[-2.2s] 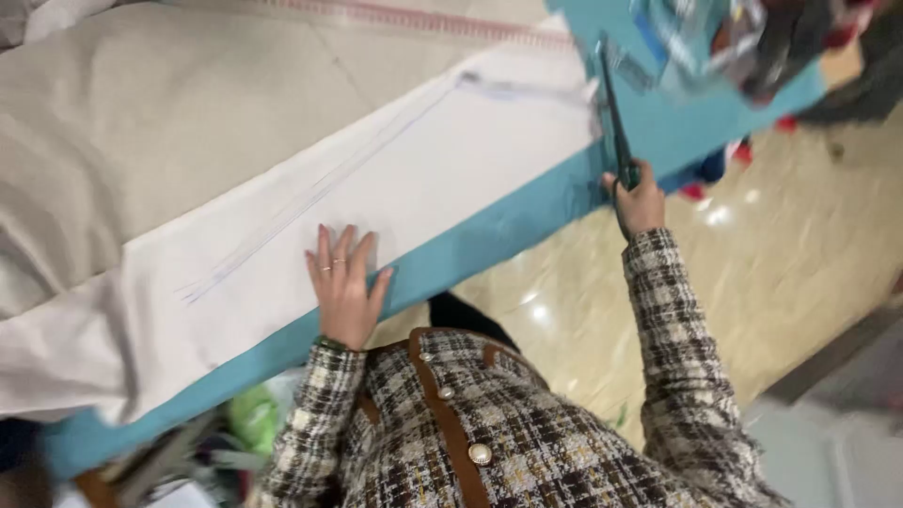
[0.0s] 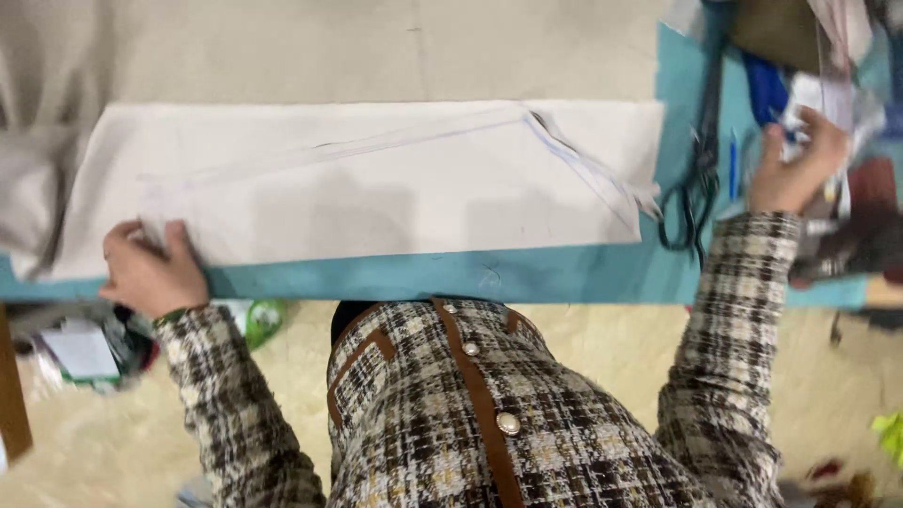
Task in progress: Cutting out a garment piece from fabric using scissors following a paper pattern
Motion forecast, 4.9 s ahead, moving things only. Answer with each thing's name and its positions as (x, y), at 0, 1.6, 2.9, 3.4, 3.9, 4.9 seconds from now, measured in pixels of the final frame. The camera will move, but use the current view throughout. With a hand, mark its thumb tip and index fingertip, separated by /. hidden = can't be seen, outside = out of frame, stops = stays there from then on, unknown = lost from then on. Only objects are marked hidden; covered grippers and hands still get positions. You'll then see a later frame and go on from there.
clear ruler with red markings: (834, 71) hidden hidden hidden (863, 2) (863, 2)
large beige fabric: (325, 54) (325, 54) (352, 65) (400, 96) (443, 114) (444, 92)
left hand: (178, 227)/(135, 224) outside (431, 220)/(416, 202) (272, 148)/(279, 166) (297, 299)/(295, 264) (203, 50)/(177, 24)

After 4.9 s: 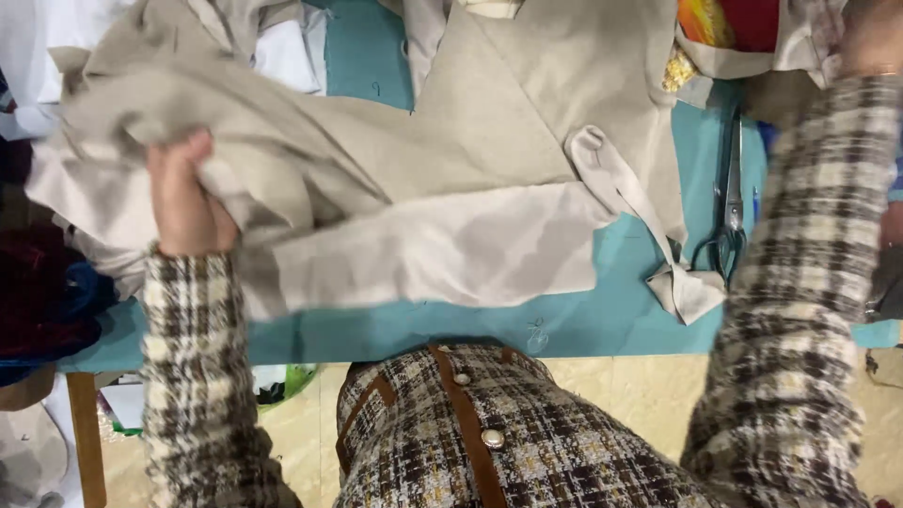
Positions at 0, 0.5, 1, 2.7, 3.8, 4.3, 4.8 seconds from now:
large beige fabric: (423, 162) (383, 97) (390, 109) hidden (453, 277) (642, 18) (390, 141)
maroon velvet cloth: (28, 289) (28, 289) (28, 289) (44, 276) (56, 292) stops
left hand: (201, 142)/(180, 120) (255, 114)/(125, 61) (184, 215)/(143, 191) (36, 284)/(22, 286) (335, 294)/(322, 267) (171, 130)/(172, 91) (42, 203)/(38, 195)

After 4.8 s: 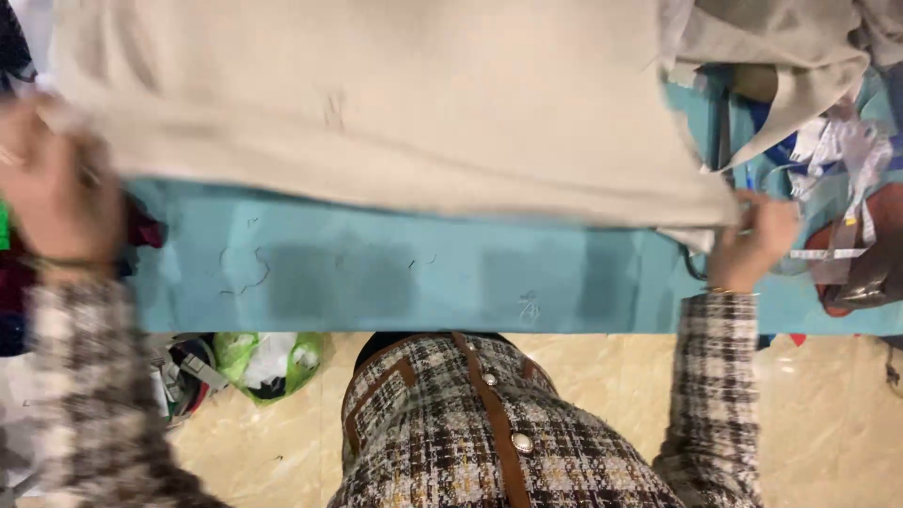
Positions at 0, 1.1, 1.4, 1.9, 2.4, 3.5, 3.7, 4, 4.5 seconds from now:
large beige fabric: (395, 99) (430, 166) (441, 143) outside (414, 14) (404, 177) (405, 174) (412, 160) (414, 151)
left hand: (84, 142)/(81, 133) (255, 318)/(288, 317) (258, 222)/(266, 209) (160, 19)/(168, 1) (87, 73)/(96, 42) (165, 317)/(162, 301) (203, 215)/(206, 195) (229, 115)/(205, 88) (168, 91)/(158, 99)
right hand: (740, 207)/(737, 196) (837, 274)/(828, 257) (827, 232)/(843, 240) (753, 115)/(766, 112) (902, 163)/(877, 144) (724, 288)/(726, 259) (676, 174)/(677, 168) (565, 89)/(582, 83) (662, 36)/(677, 28)

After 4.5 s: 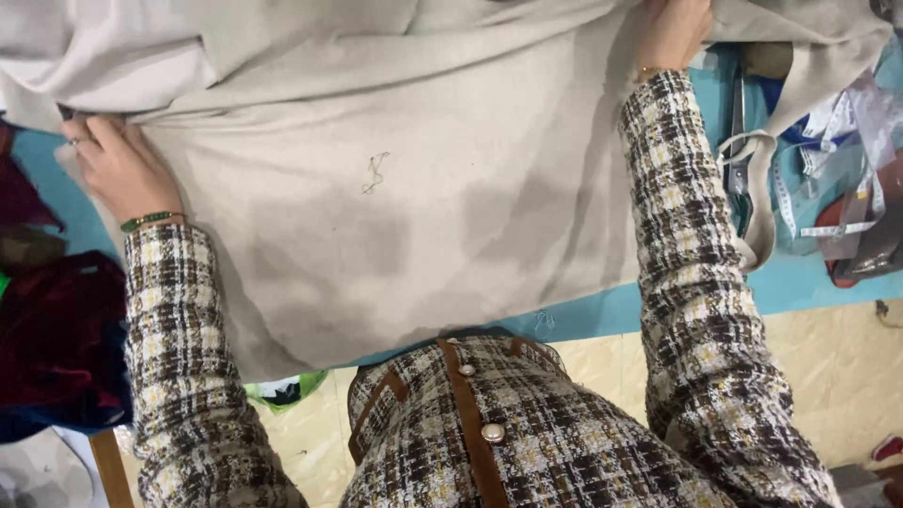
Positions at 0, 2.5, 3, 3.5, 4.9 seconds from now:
off-white sleeve piece with blue lines: hidden (732, 59) (550, 155) (434, 217) (427, 229)
large beige fabric: (402, 155) (410, 153) (368, 141) stops
left hand: (123, 122)/(115, 134) (417, 163)/(407, 111) (513, 258)/(519, 186) (263, 251)/(265, 246) (280, 248)/(270, 240)

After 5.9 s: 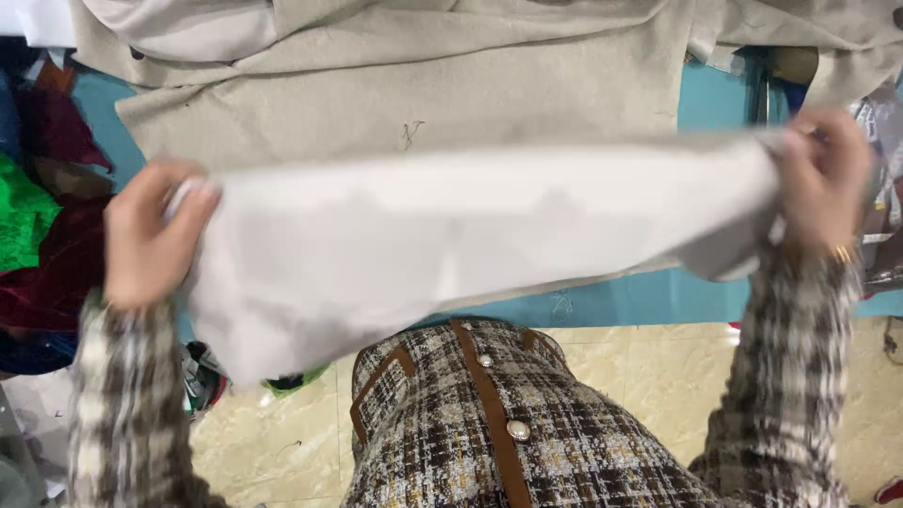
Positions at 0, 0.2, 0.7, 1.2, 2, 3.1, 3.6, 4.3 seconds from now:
off-white sleeve piece with blue lines: (473, 233) (449, 192) (453, 175) (443, 183) (459, 195) (449, 187) (453, 184) (447, 191)
left hand: (212, 192)/(203, 190) (253, 134)/(246, 129) (250, 198)/(223, 224) (242, 202)/(222, 230) (251, 171)/(231, 174) (188, 142)/(189, 153) (317, 105)/(323, 87) (234, 151)/(202, 147)
right hand: (786, 144)/(791, 139) (657, 83)/(668, 78) (658, 141)/(667, 129) (658, 146)/(667, 143) (667, 141)/(675, 140) (690, 98)/(690, 99) (572, 70)/(559, 54) (558, 81)/(578, 66)

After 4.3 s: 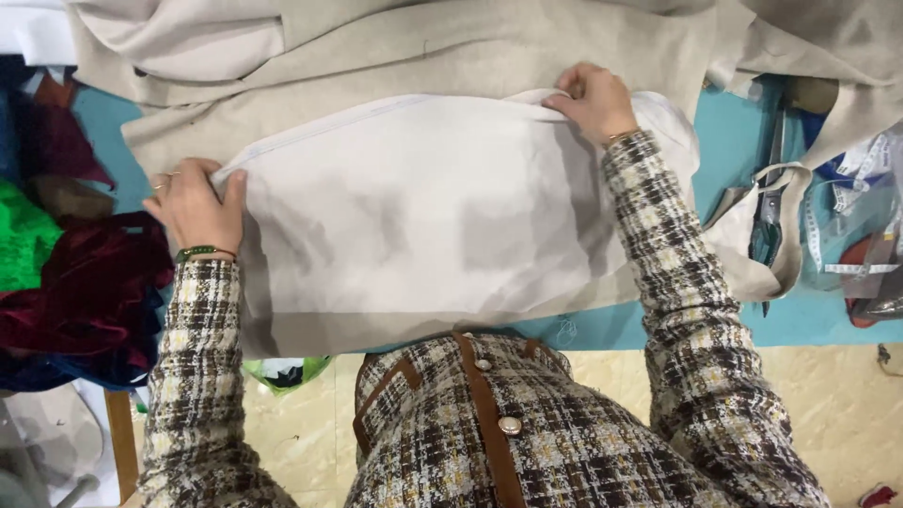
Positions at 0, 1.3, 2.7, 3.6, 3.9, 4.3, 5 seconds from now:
off-white sleeve piece with blue lines: (444, 205) (428, 187) (437, 186) (443, 189) (442, 188) (438, 179) (422, 178)
left hand: (244, 173)/(214, 171) (249, 241)/(236, 255) (237, 211)/(232, 222) (237, 160)/(224, 159) (249, 196)/(207, 176) (249, 255)/(213, 233) (232, 225)/(253, 213)
right hand: (546, 98)/(563, 84) (594, 206)/(599, 208) (609, 166)/(617, 156) (575, 63)/(585, 62) (590, 112)/(609, 80) (641, 222)/(651, 211) (542, 265)/(547, 253)

